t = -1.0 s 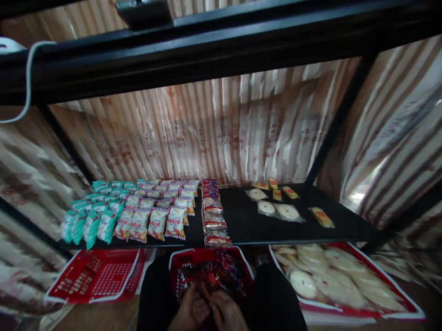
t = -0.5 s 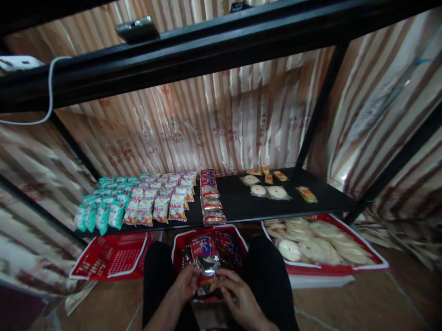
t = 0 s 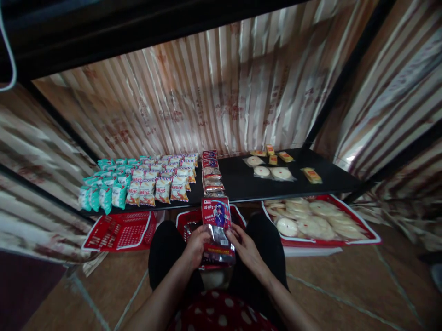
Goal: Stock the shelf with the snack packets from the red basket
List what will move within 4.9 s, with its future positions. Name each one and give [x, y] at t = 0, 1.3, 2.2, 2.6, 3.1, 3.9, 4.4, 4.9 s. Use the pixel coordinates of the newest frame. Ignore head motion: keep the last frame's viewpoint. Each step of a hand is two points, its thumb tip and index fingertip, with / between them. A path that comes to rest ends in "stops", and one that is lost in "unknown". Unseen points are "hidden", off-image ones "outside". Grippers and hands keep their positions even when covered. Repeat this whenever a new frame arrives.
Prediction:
red and silver snack packet: [218, 230] [216, 180] [212, 179] stops
red and silver snack packet: hidden hidden hidden hidden hidden [217, 258] [216, 254] [211, 251]
right hand: [226, 232]/[222, 226] [219, 175]/[221, 172] [216, 179]/[216, 177] [217, 177]/[216, 174] [220, 176]/[220, 173] [217, 255]/[215, 252] [217, 251]/[214, 250] unknown

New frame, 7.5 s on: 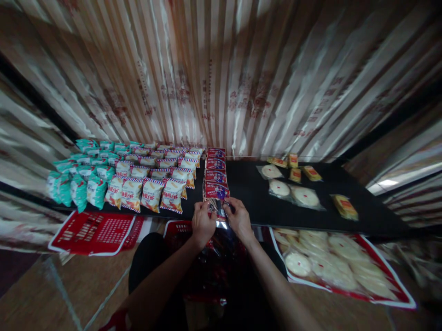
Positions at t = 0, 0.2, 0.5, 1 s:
left hand: [212, 213]/[210, 203] [211, 215]/[209, 204] [212, 214]/[209, 204] [223, 207]/[222, 194]

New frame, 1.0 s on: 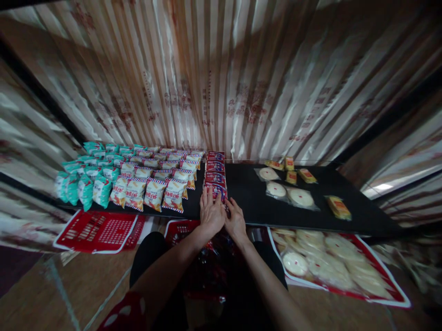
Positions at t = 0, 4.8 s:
red and silver snack packet: [215, 201] [211, 189]
left hand: [221, 206]/[220, 194] [214, 221]/[216, 231]
right hand: [223, 210]/[223, 200] [236, 244]/[234, 232]

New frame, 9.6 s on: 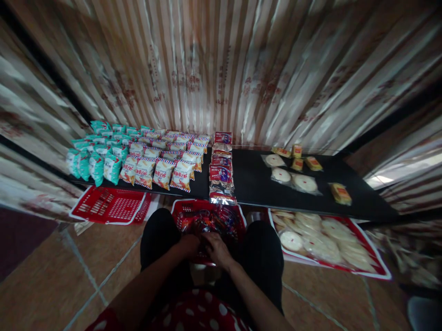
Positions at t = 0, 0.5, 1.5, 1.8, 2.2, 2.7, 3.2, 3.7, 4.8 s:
red and silver snack packet: [203, 242] [212, 237] [241, 182] [233, 159] [226, 145] [225, 150] [224, 149] stops
left hand: [198, 252]/[201, 251] [210, 216]/[218, 211] [230, 193]/[231, 195] [227, 170]/[228, 164] [220, 159]/[218, 150] [219, 159]/[217, 154] [218, 160]/[217, 156] [224, 174]/[232, 171] [203, 252]/[205, 240]
right hand: [210, 250]/[201, 235] [214, 239]/[212, 238] [246, 185]/[252, 177] [239, 160]/[244, 152] [231, 153]/[235, 145] [229, 156]/[229, 153] [228, 157]/[230, 153] [234, 171]/[230, 164] [208, 238]/[204, 237]

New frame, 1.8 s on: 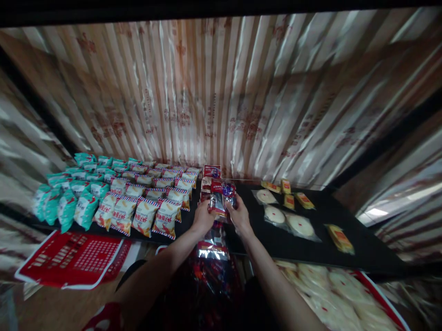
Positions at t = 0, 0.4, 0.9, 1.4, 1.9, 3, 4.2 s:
red and silver snack packet: [221, 200] [213, 182] [213, 186] [212, 186] [208, 190] stops
red and silver snack packet: hidden hidden hidden hidden hidden [190, 310] [203, 301]
left hand: [214, 212]/[216, 205] [208, 197]/[206, 187] [206, 198]/[205, 191] [206, 198]/[205, 193] [211, 220]/[219, 216] [188, 330]/[192, 307] [192, 295]/[188, 297]
right hand: [226, 201]/[232, 192] [219, 190]/[223, 182] [217, 193]/[217, 189] [216, 195]/[218, 189] [220, 217]/[216, 208] [195, 304]/[191, 302] [220, 274]/[221, 254]

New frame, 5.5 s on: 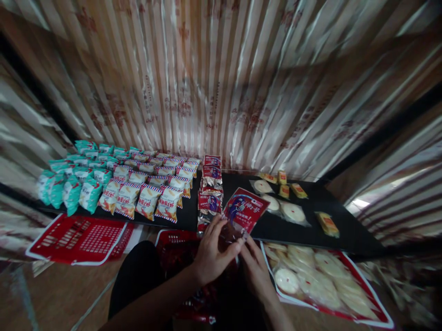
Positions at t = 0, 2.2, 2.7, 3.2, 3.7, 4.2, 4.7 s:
red and silver snack packet: [240, 221] [212, 190] stops
red and silver snack packet: hidden hidden hidden hidden [192, 292] [194, 282] [192, 286]
right hand: [239, 242]/[234, 229] [228, 208]/[228, 203] [231, 240]/[230, 230] [201, 296]/[197, 289] [195, 293]/[192, 286] [198, 283]/[196, 262] [198, 288]/[195, 280]

